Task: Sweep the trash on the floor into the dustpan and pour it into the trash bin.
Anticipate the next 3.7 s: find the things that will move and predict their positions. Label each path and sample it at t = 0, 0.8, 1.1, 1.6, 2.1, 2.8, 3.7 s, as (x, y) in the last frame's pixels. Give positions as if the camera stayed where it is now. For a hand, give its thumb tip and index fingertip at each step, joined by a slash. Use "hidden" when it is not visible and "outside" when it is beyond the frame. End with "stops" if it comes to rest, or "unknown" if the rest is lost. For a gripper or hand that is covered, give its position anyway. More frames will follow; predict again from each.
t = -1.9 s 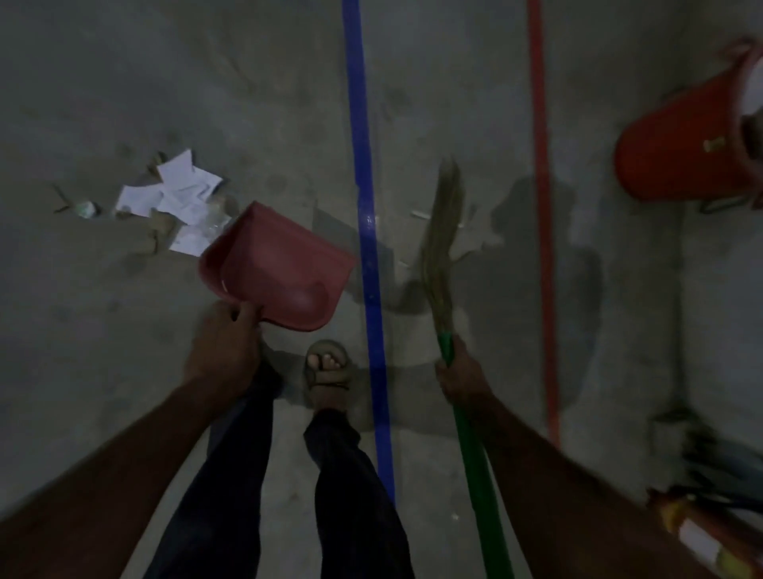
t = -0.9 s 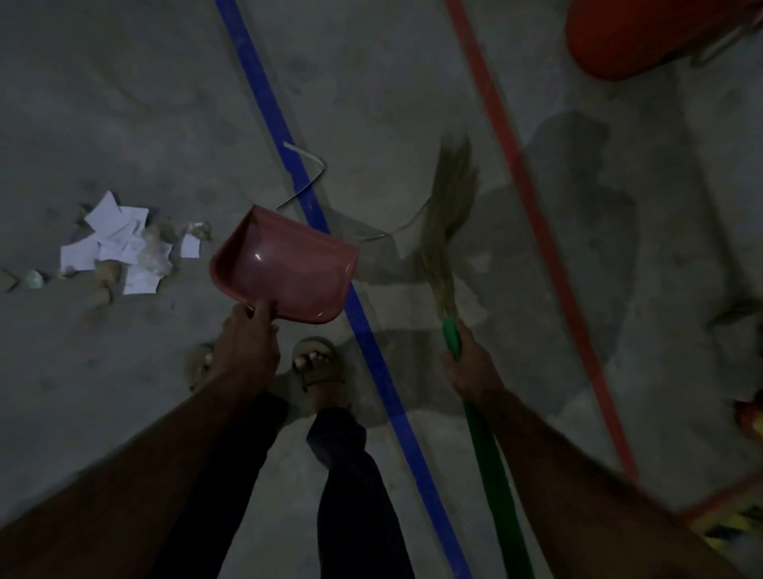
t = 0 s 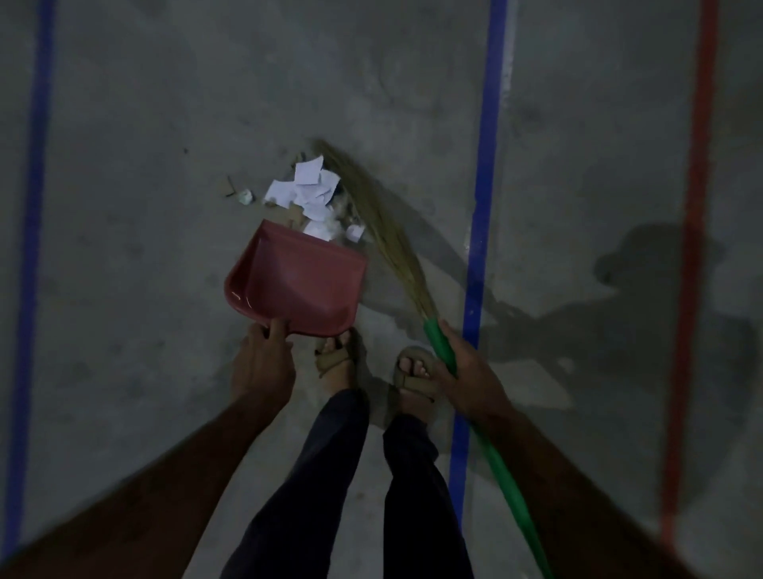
red plastic dustpan: (298, 281) (231, 313) (196, 314) (164, 314) (198, 321) (221, 320) (175, 298)
grass broom with green handle: (427, 314) (402, 341) (407, 298) (286, 200) (382, 254) (415, 298) (234, 178)
pile of paper scraps and litter: (310, 198) (305, 202) (305, 202) (305, 202) (285, 196) (286, 179) (262, 205)
bent white wire piece: (425, 208) (307, 188) stops
left hand: (285, 347)/(282, 329) (232, 381)/(229, 361) (205, 388)/(198, 368) (175, 385)/(168, 368) (212, 393)/(202, 378) (229, 388)/(218, 373) (185, 360)/(175, 347)
right hand: (432, 359)/(442, 317) (408, 384)/(414, 350) (429, 359)/(428, 312) (315, 219)/(302, 201) (438, 312)/(401, 258) (481, 370)/(452, 318) (265, 193)/(248, 181)

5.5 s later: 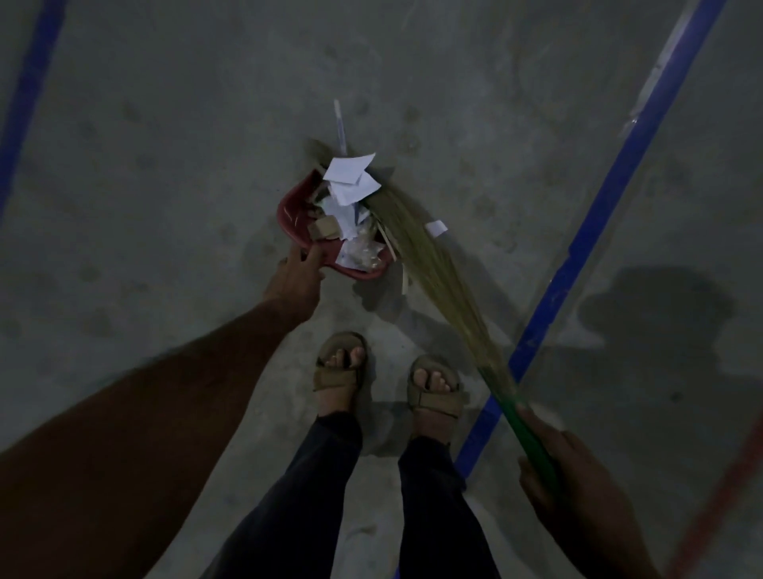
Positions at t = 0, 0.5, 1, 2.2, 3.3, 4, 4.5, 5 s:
red plastic dustpan: (334, 229) hidden hidden (355, 249) (480, 10) hidden hidden hidden
pile of paper scraps and litter: (348, 209) hidden hidden (365, 244) (400, 111) outside outside outside
bent white wire piece: (386, 181) (386, 181) (386, 181) (384, 214) hidden hidden hidden hidden
small white paper slip: (436, 228) (436, 228) (436, 228) (418, 239) hidden hidden (452, 237) (452, 237)
thin white strip: (340, 125) (340, 125) (340, 125) (350, 172) outside hidden hidden outside

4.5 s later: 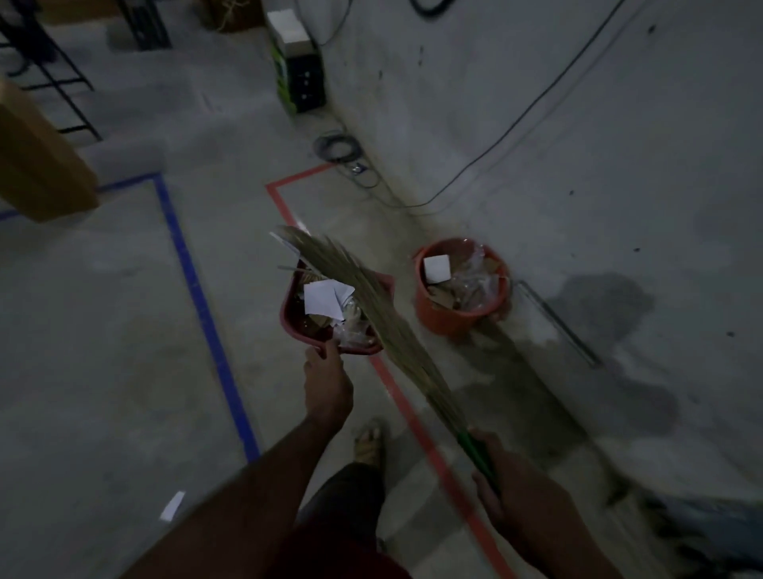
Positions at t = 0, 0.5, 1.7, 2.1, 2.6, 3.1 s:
red plastic dustpan: (335, 310) (450, 261) (501, 232) (508, 242) (419, 327) outside
grass broom with green handle: (445, 406) (550, 322) (618, 272) (626, 268) (538, 298) (403, 428)
pile of paper scraps and litter: (333, 307) (429, 287) (454, 272) stops
thin white strip: (284, 244) (411, 222) hidden hidden hidden hidden
left hand: (334, 374)/(334, 346) (447, 309)/(449, 289) (527, 253)/(520, 261) (516, 253)/(500, 250) (440, 370)/(415, 350) outside
right hand: (471, 469)/(473, 418) (572, 363)/(574, 331) (658, 306)/(662, 306) (659, 300)/(647, 287) (583, 325)/(560, 300) (454, 438)/(422, 415)

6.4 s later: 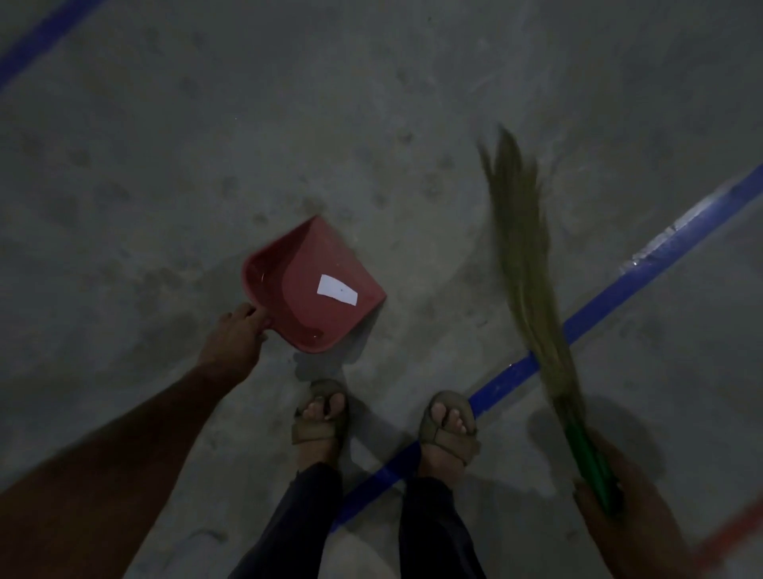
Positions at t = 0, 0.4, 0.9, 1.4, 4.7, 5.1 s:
red plastic dustpan: (314, 285) (280, 308) (255, 322) (263, 317) hidden hidden
grass broom with green handle: (556, 370) (437, 405) (450, 301) (429, 413) hidden hidden
small white paper slip: (337, 289) (309, 302) (279, 328) (288, 325) hidden hidden
left hand: (257, 345)/(267, 319) (244, 370)/(250, 348) (218, 393)/(219, 368) (237, 387)/(237, 359) unknown
right hand: (564, 489)/(586, 436) (492, 499)/(474, 431) (486, 370)/(474, 316) (482, 533)/(461, 462) unknown

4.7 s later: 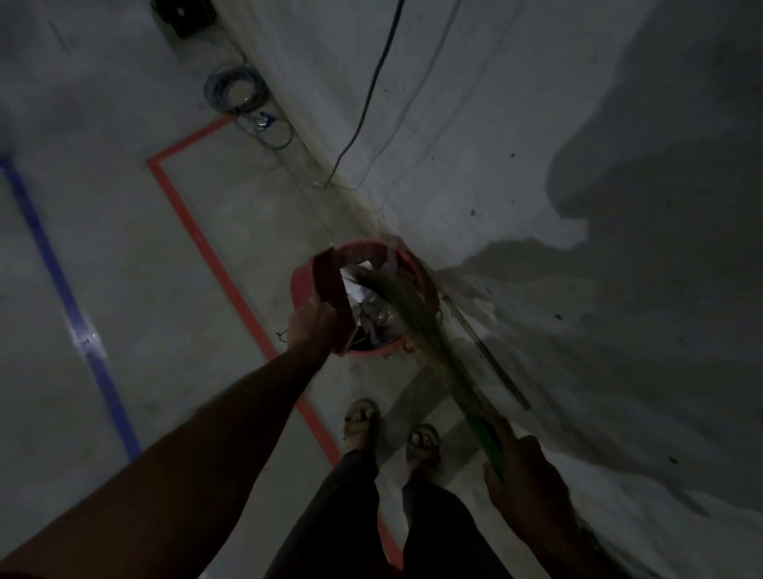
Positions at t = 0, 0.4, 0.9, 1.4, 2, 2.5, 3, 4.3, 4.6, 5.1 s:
red plastic dustpan: (324, 296) (301, 313) (314, 329) (211, 367) (239, 342) (266, 336) (288, 334) (292, 349) (293, 350) (299, 351)
grass broom with green handle: (463, 389) (457, 398) (474, 404) (396, 434) (394, 425) (395, 375) (408, 375) (428, 459) (426, 468) (417, 461)
left hand: (335, 311)/(329, 310) (296, 336)/(297, 337) (299, 381)/(302, 357) (194, 426)/(199, 403) (214, 395)/(220, 367) (238, 382)/(244, 353) (263, 378)/(265, 350) (261, 390)/(267, 359) (260, 392)/(268, 361) (268, 390)/(275, 359)
right hand: (484, 449)/(490, 402) (481, 481)/(481, 429) (509, 475)/(504, 437) (436, 475)/(424, 447) (413, 491)/(419, 453) (399, 410)/(408, 384) (400, 401)/(418, 379) (432, 522)/(441, 484) (423, 529)/(444, 487) (421, 521)/(432, 476)

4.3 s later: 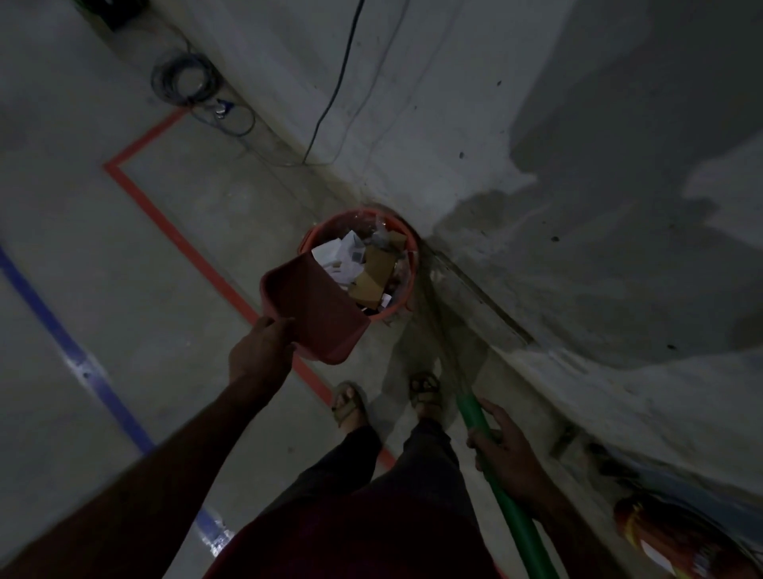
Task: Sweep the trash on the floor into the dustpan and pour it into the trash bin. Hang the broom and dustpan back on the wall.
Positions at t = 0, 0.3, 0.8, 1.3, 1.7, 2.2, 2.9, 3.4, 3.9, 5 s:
red plastic dustpan: (314, 308) (314, 309) (320, 309) (312, 313) (301, 310) (276, 303) (296, 308) (304, 320) (290, 331) (353, 463)
grass broom with green handle: (459, 384) (459, 391) (449, 388) (416, 341) (441, 341) (369, 251) (365, 279) (379, 290) (429, 317) (485, 466)
left hand: (292, 350)/(291, 321) (291, 352)/(292, 323) (298, 349)/(299, 320) (292, 354)/(291, 326) (283, 350)/(285, 327) (258, 345)/(256, 321) (282, 348)/(280, 329) (295, 361)/(291, 346) (275, 374)/(268, 355) (312, 468)/(294, 458)
right hand: (473, 436)/(474, 404) (467, 441)/(478, 404) (463, 437)/(465, 398) (419, 369)/(428, 344) (470, 412)/(457, 363) (363, 272)/(376, 245) (379, 291)/(380, 286) (390, 303)/(386, 283) (445, 362)/(444, 318) (476, 437)/(443, 410)

